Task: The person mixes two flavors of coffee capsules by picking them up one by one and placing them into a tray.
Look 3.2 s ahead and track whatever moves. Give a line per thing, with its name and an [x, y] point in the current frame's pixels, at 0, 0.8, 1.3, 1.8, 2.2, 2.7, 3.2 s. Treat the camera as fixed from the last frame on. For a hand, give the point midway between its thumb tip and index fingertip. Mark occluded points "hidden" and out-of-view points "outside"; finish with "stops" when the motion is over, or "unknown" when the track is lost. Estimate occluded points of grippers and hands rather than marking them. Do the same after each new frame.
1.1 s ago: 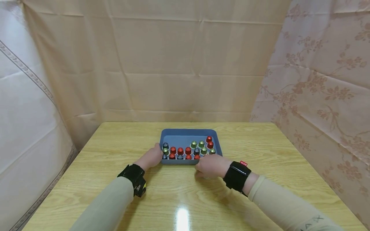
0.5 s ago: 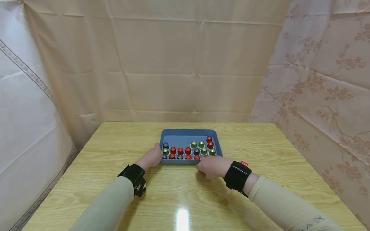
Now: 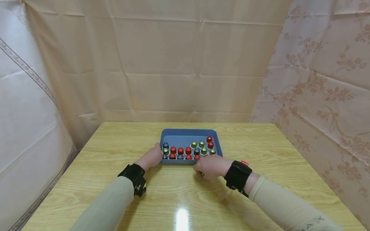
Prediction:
black coffee capsule: [202, 174] [190, 154] [189, 143] [187, 139] [187, 140] [186, 140] [185, 141]
right hand: [203, 175] [188, 159] [185, 147] [186, 142] stops

